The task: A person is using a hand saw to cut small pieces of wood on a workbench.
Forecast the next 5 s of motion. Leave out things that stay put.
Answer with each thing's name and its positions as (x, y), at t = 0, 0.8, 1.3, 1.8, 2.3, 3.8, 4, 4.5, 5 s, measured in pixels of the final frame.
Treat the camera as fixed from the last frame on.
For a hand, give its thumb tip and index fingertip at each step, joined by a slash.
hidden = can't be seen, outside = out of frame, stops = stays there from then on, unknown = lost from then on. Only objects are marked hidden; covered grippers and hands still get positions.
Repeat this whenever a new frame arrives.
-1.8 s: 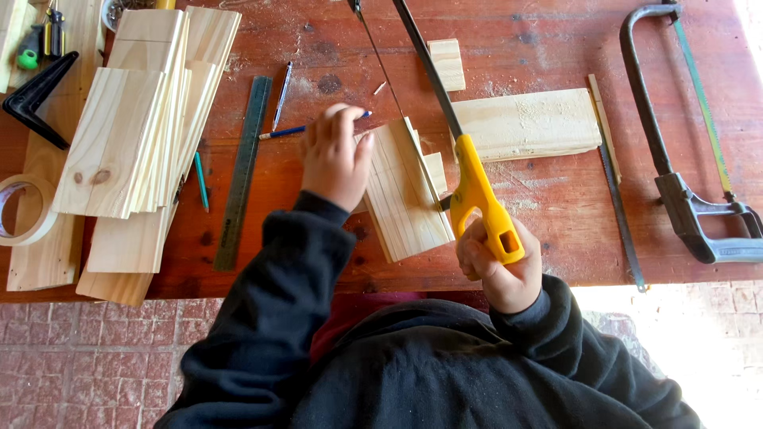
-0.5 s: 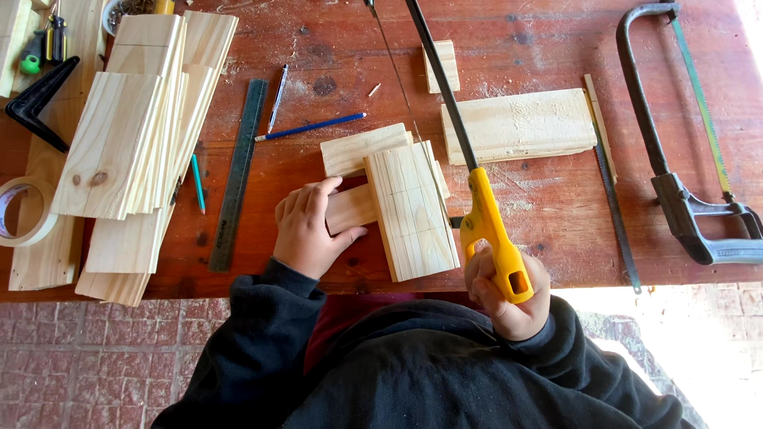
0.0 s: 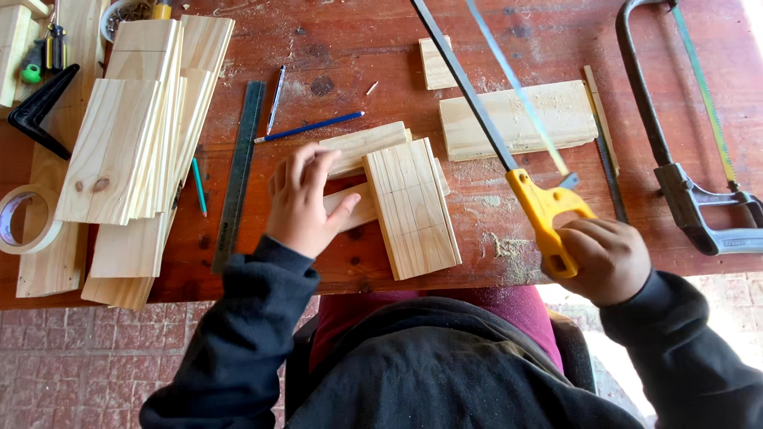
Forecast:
wide pine board with pencil lines: (412, 209) (412, 209) (412, 209) (403, 191) (428, 163) (393, 168) (381, 171) (392, 184) (392, 182)
narrow pine block: (364, 148) (363, 149) (365, 151) (362, 151) (370, 160) (360, 177) (366, 175) (381, 170) (381, 170)
narrow pine block: (376, 200) (376, 200) (376, 200) (376, 200) (384, 195) (380, 207) (369, 204) (393, 201) (409, 201)
left hand: (354, 195)/(336, 156) (348, 178)/(344, 133) (352, 182)/(347, 133) (356, 182)/(346, 135) (378, 210)/(354, 155) (382, 236)/(356, 169) (380, 235)/(350, 183) (377, 228)/(347, 170) (347, 229)/(342, 166)
right hand: (546, 243)/(571, 253) (562, 258)/(570, 230) (390, 272)/(413, 194) (415, 264)/(418, 188) (436, 242)/(455, 171) (404, 242)/(414, 174) (390, 245)/(399, 180) (421, 231)/(431, 183) (425, 238)/(431, 185)

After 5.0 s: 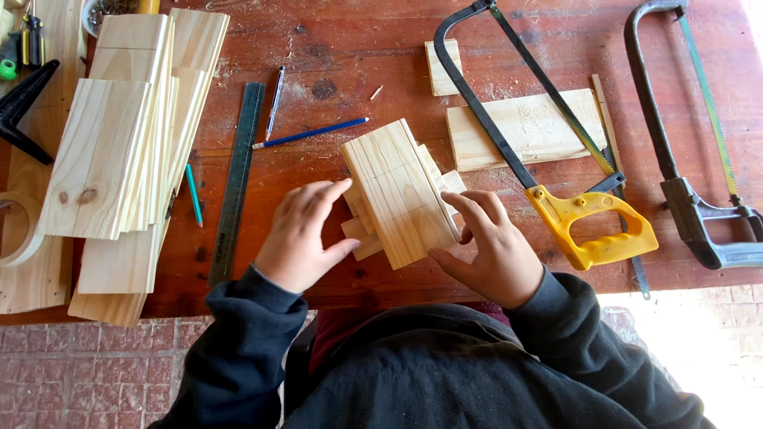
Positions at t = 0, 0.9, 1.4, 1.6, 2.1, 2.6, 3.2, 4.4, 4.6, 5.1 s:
yellow-handled hacksaw: (546, 167) (534, 169) (532, 164) (562, 170) (503, 189) (495, 192) (482, 176) (495, 194) (484, 176) (479, 164)
left hand: (354, 241)/(351, 177) (582, 277)/(567, 280) (577, 270)/(567, 256) (429, 217)/(425, 184) (401, 200)/(386, 145) (407, 196)/(386, 144) (410, 204)/(390, 145) stops
right hand: (435, 252)/(444, 198) (605, 278)/(571, 236) (561, 265)/(570, 248) (601, 283)/(600, 292) (535, 314)/(537, 323) (535, 316)/(525, 324) (523, 302)/(507, 294) (538, 309)/(539, 322) (523, 279)/(529, 303) (520, 270)/(513, 276)

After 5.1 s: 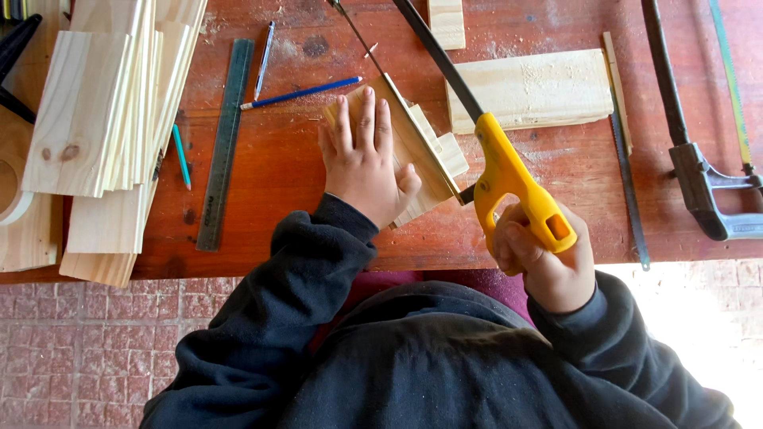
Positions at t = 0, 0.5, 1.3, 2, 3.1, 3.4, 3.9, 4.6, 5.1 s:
yellow-handled hacksaw: (475, 119) (477, 125) (471, 127) (469, 102) (456, 127) (467, 140) (470, 121) (492, 164) (487, 152)
left hand: (408, 169)/(383, 101) (404, 171)/(379, 96) (411, 181)/(390, 106) (424, 211)/(399, 130) (420, 218)/(401, 133) (419, 214)/(400, 133) stops
right hand: (511, 227)/(505, 234) (514, 243)/(513, 258) (502, 256)/(497, 262) (497, 235)/(490, 233) (481, 270)/(476, 260) (495, 280)/(485, 268) (496, 235)/(500, 250) (525, 281)/(521, 293) (518, 271)/(526, 285)

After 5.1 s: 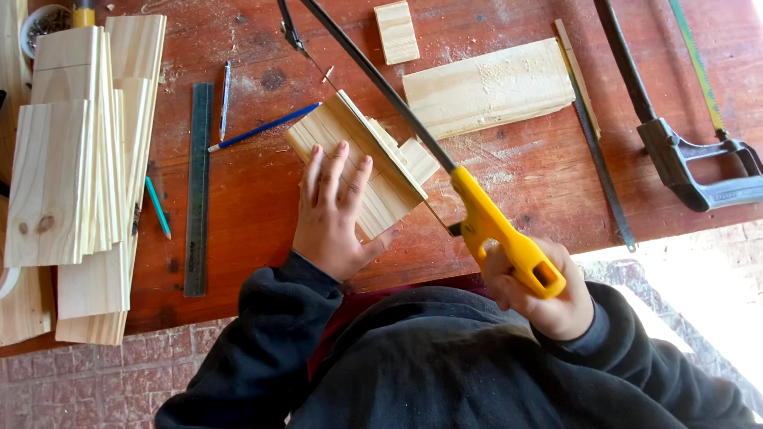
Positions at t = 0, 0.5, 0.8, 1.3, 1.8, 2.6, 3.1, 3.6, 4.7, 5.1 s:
yellow-handled hacksaw: (448, 167) (437, 148) (444, 165) (461, 175) (461, 163) (427, 144) (437, 138) (438, 148) (397, 143) (447, 169)
right hand: (494, 281)/(505, 293) (480, 266)/(481, 270) (490, 280)/(489, 282) (507, 292)/(500, 294) (508, 267)/(515, 287) (474, 252)/(487, 267) (489, 243)/(499, 261) (493, 255)/(504, 277) (440, 249)/(455, 252) (496, 284)/(511, 296)

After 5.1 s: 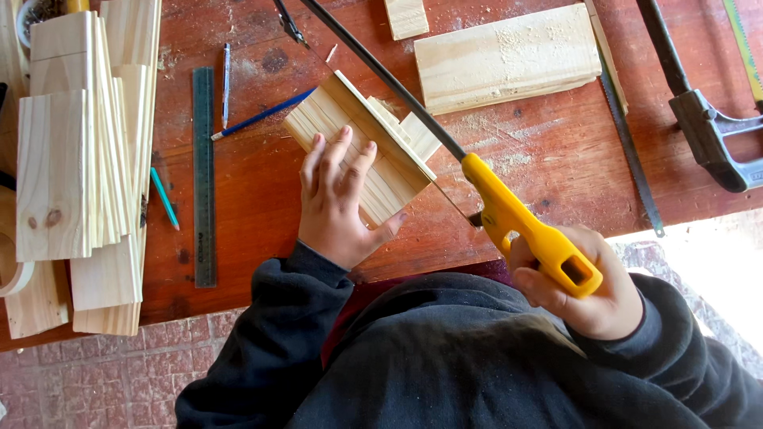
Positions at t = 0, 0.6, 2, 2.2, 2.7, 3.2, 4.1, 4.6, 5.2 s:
yellow-handled hacksaw: (460, 155) (460, 137) (470, 151) (428, 123) (422, 109) (417, 113) (418, 105) (412, 112) (461, 135)
right hand: (514, 278)/(530, 290) (515, 248)/(530, 270) (525, 270)/(521, 277) (480, 236)/(485, 247) (475, 219)/(487, 233) (470, 221)/(481, 233) (478, 216)/(483, 223) (466, 219)/(472, 233) (523, 242)/(526, 261)

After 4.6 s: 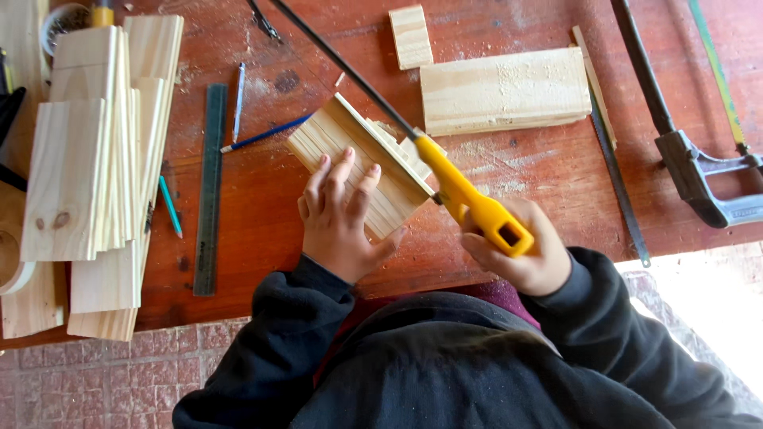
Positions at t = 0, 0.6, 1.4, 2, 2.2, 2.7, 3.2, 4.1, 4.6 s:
yellow-handled hacksaw: (415, 136) (461, 160) (438, 148) (468, 181) (411, 136) (460, 154) (480, 173) (428, 127) (459, 160)
right hand: (462, 240)/(468, 253) (516, 264)/(518, 283) (492, 256)/(494, 268) (524, 291)/(522, 301) (462, 243)/(468, 254) (519, 255)/(522, 270) (534, 281)/(537, 291) (481, 225)/(489, 232) (507, 259)/(519, 281)

